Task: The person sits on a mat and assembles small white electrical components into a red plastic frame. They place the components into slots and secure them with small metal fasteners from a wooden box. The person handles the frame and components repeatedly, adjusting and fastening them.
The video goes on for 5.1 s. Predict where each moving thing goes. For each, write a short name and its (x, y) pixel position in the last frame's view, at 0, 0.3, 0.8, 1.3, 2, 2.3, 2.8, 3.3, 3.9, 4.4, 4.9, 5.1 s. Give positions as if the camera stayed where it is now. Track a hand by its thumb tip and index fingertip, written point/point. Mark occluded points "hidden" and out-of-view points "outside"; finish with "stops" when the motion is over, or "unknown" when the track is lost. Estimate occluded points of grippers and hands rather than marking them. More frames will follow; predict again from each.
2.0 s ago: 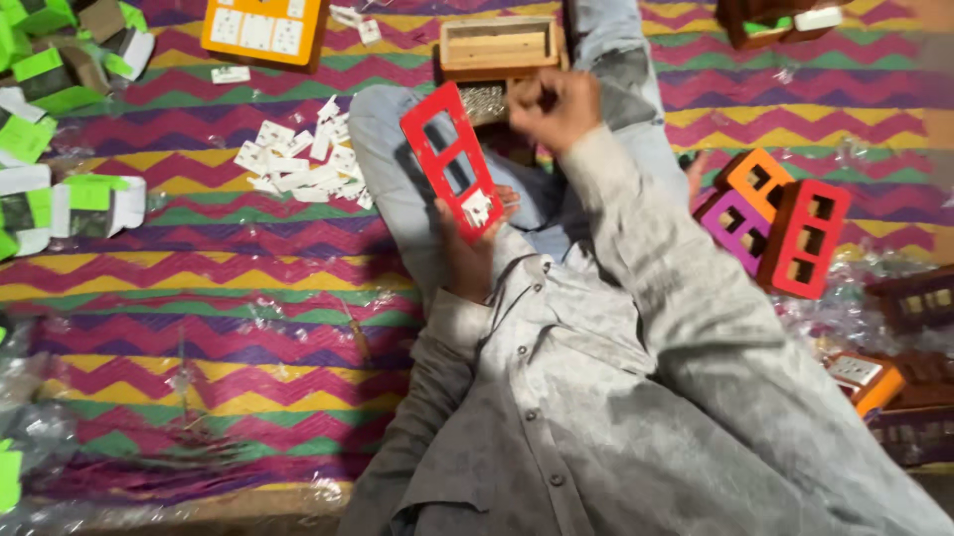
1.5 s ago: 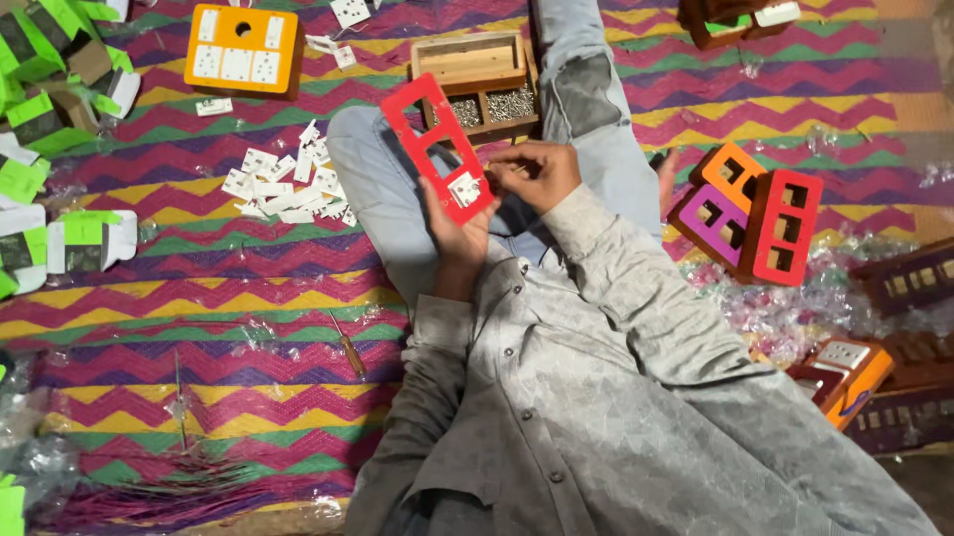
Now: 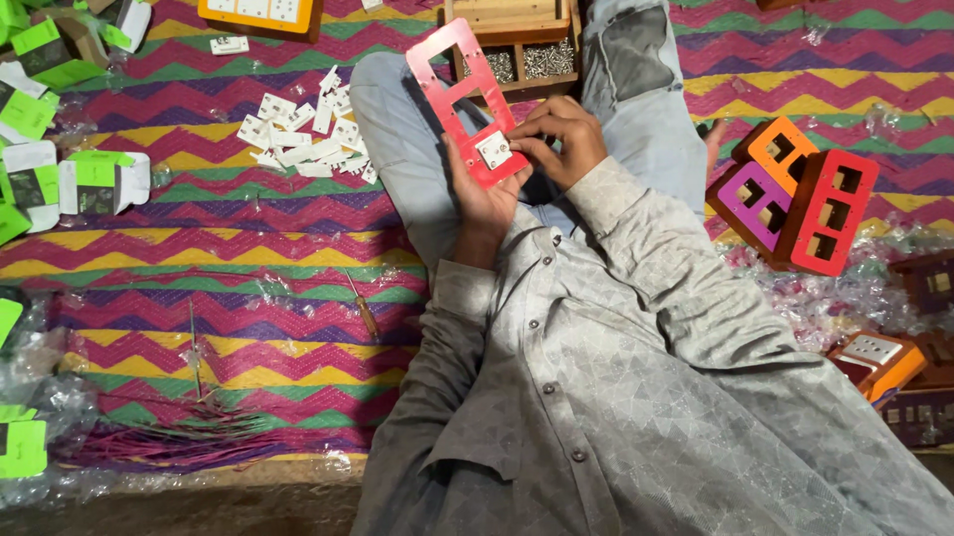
red three-slot plastic frame with white socket: (467, 103) (463, 109) (463, 108) (465, 105) (462, 107) (464, 103) (483, 107) (479, 113) (492, 115) stops
left hand: (441, 141)/(486, 120) (437, 143)/(487, 116) (434, 142)/(491, 115) (433, 140)/(495, 116) (433, 142)/(480, 111) (439, 141)/(481, 116) (492, 139)/(484, 120) (507, 139)/(514, 127) (520, 147)/(524, 136) stops
right hand: (516, 146)/(515, 133) (515, 166)/(514, 139) (514, 173)/(513, 143) (515, 171)/(523, 149) (514, 173)/(511, 138) (510, 173)/(526, 149) (524, 147)/(527, 109) (550, 77)/(546, 68) (552, 61)/(551, 61) (550, 59)/(550, 58) (537, 65)/(541, 63) (533, 70)/(531, 70)

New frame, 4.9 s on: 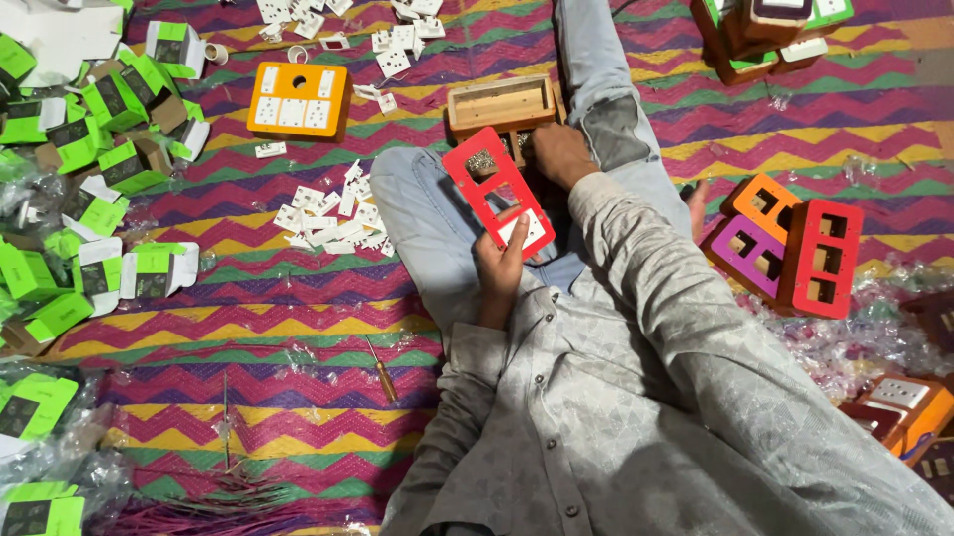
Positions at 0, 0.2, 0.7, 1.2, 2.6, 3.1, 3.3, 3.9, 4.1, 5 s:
right hand: (533, 149)/(537, 146) (530, 153)/(528, 153) (529, 155)/(528, 149) (527, 151)/(528, 146) (572, 159)/(568, 153) (563, 161)/(569, 151) (559, 167)/(551, 150) (561, 156)/(544, 149) (558, 154)/(544, 154) (549, 182)/(545, 168)

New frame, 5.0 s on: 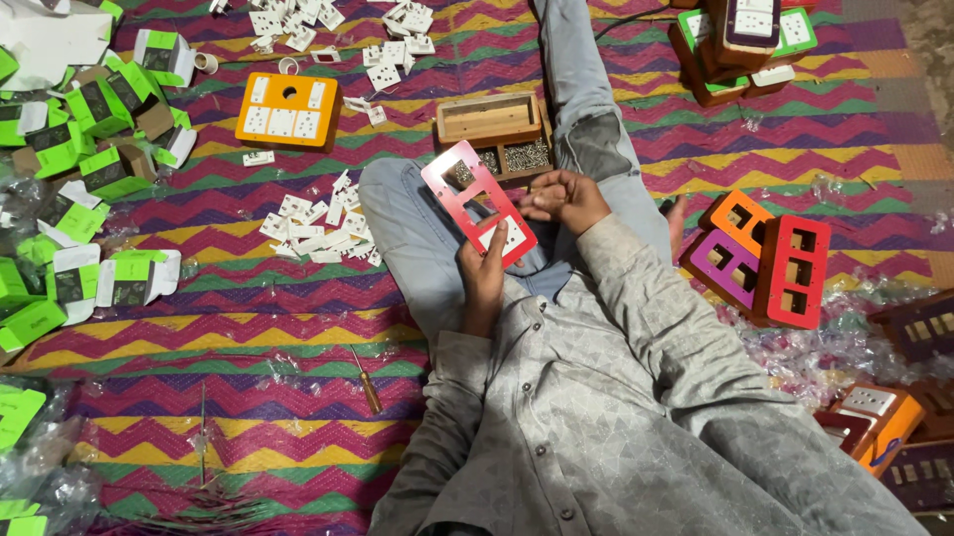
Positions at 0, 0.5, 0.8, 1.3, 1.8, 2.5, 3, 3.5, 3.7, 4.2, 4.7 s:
red three-slot plastic frame with white socket: (479, 205) (479, 205) (478, 206) (478, 206) (479, 205) (486, 203) (495, 200) (512, 226) (510, 234) (512, 246) (413, 228)
left hand: (502, 224)/(509, 217) (502, 225)/(509, 216) (502, 224)/(507, 217) (506, 227)/(511, 217) (508, 227)/(510, 218) (513, 231)/(512, 219) (524, 239)/(452, 215) (553, 256)/(524, 219) (551, 259)/(543, 222) (554, 258)/(536, 218) (371, 222)/(400, 190)
right hand: (536, 196)/(532, 182) (540, 204)/(537, 198) (540, 224)/(531, 219) (540, 230)/(532, 223) (535, 231)/(533, 227) (526, 238)/(535, 221) (549, 204)/(542, 202) (567, 187)/(561, 185) (562, 190)/(556, 188) (551, 185)/(541, 189) (476, 183)/(459, 175)

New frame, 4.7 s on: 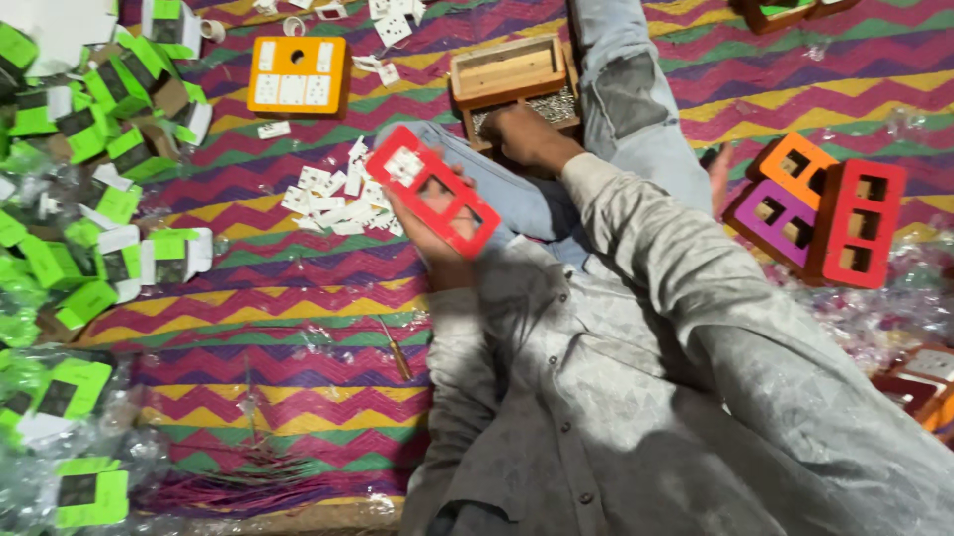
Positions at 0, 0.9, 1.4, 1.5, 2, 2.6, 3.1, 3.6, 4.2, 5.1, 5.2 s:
red three-slot plastic frame with white socket: (432, 192) (460, 200) (463, 199) (469, 200) (486, 204) (488, 206) (489, 204) (482, 207) (481, 207) (472, 203) (473, 206)
left hand: (389, 189)/(417, 152) (416, 195)/(448, 158) (418, 192)/(452, 155) (423, 193)/(459, 156) (444, 191)/(477, 162) (444, 189)/(480, 160) (444, 188)/(485, 161) (436, 193)/(473, 162) (432, 194)/(469, 162) (426, 186)/(461, 155) (428, 186)/(461, 156)
right hand: (497, 139)/(479, 131) (497, 130)/(488, 129) (493, 100)/(491, 94) (502, 114)/(497, 107) (499, 167)/(493, 156) (498, 169)/(494, 157) (501, 167)/(497, 157) (492, 191)/(489, 161) (494, 195)/(490, 176) (482, 190)/(484, 172) (483, 191)/(485, 171)

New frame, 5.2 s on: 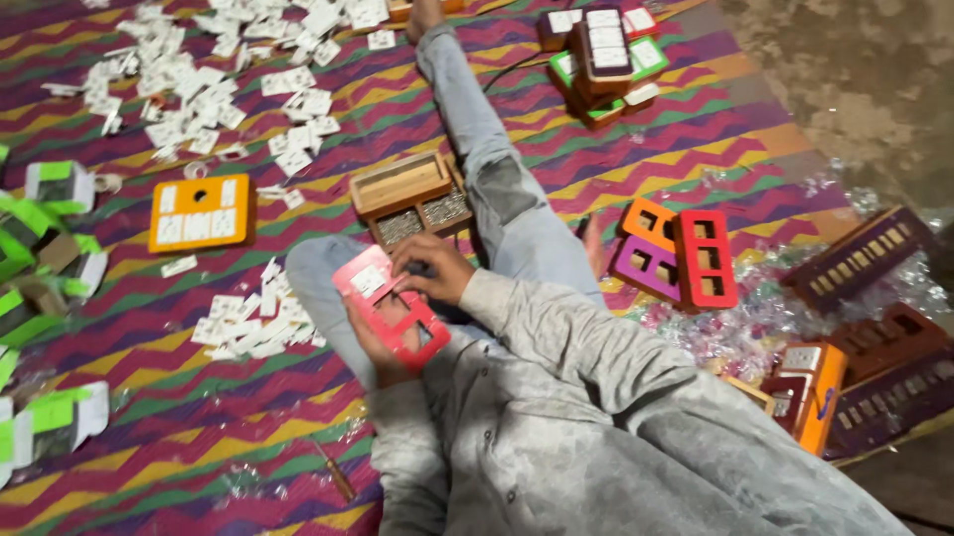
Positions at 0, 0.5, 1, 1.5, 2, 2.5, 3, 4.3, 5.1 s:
red three-slot plastic frame with white socket: (391, 308) (394, 306) (394, 306) (395, 296) (423, 269) (425, 261) (458, 246) (427, 250) (440, 276)
left hand: (344, 298)/(372, 265) (347, 299)/(375, 266) (346, 298)/(374, 265) (355, 303)/(381, 266) (363, 300)/(378, 271) (420, 287)/(416, 271) (424, 291)/(425, 281) (407, 279)/(406, 268) (420, 286)/(417, 276)
right hand: (397, 293)/(395, 275) (403, 288)/(393, 266) (403, 290)/(395, 269) (421, 348)/(394, 281) (448, 249)/(447, 220) (435, 239)/(430, 212) (304, 361)/(288, 352) (420, 300)/(413, 275) (443, 278)/(439, 263)

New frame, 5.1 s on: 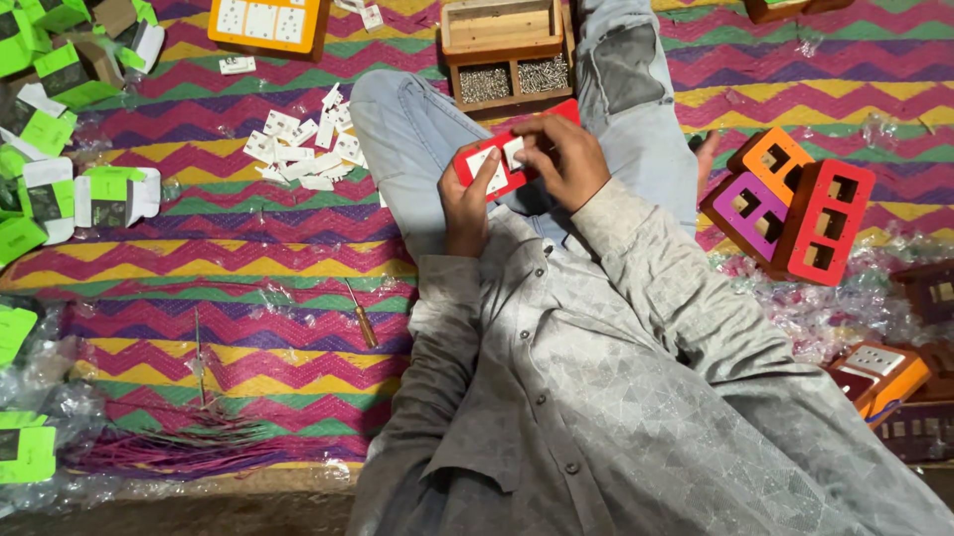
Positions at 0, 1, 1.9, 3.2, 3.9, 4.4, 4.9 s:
right hand: (523, 153)/(523, 134) (524, 139)/(538, 127) (540, 81)/(548, 82) (545, 141)/(540, 136) (515, 162)/(516, 164) (506, 154)/(510, 144) (504, 155)/(521, 140)

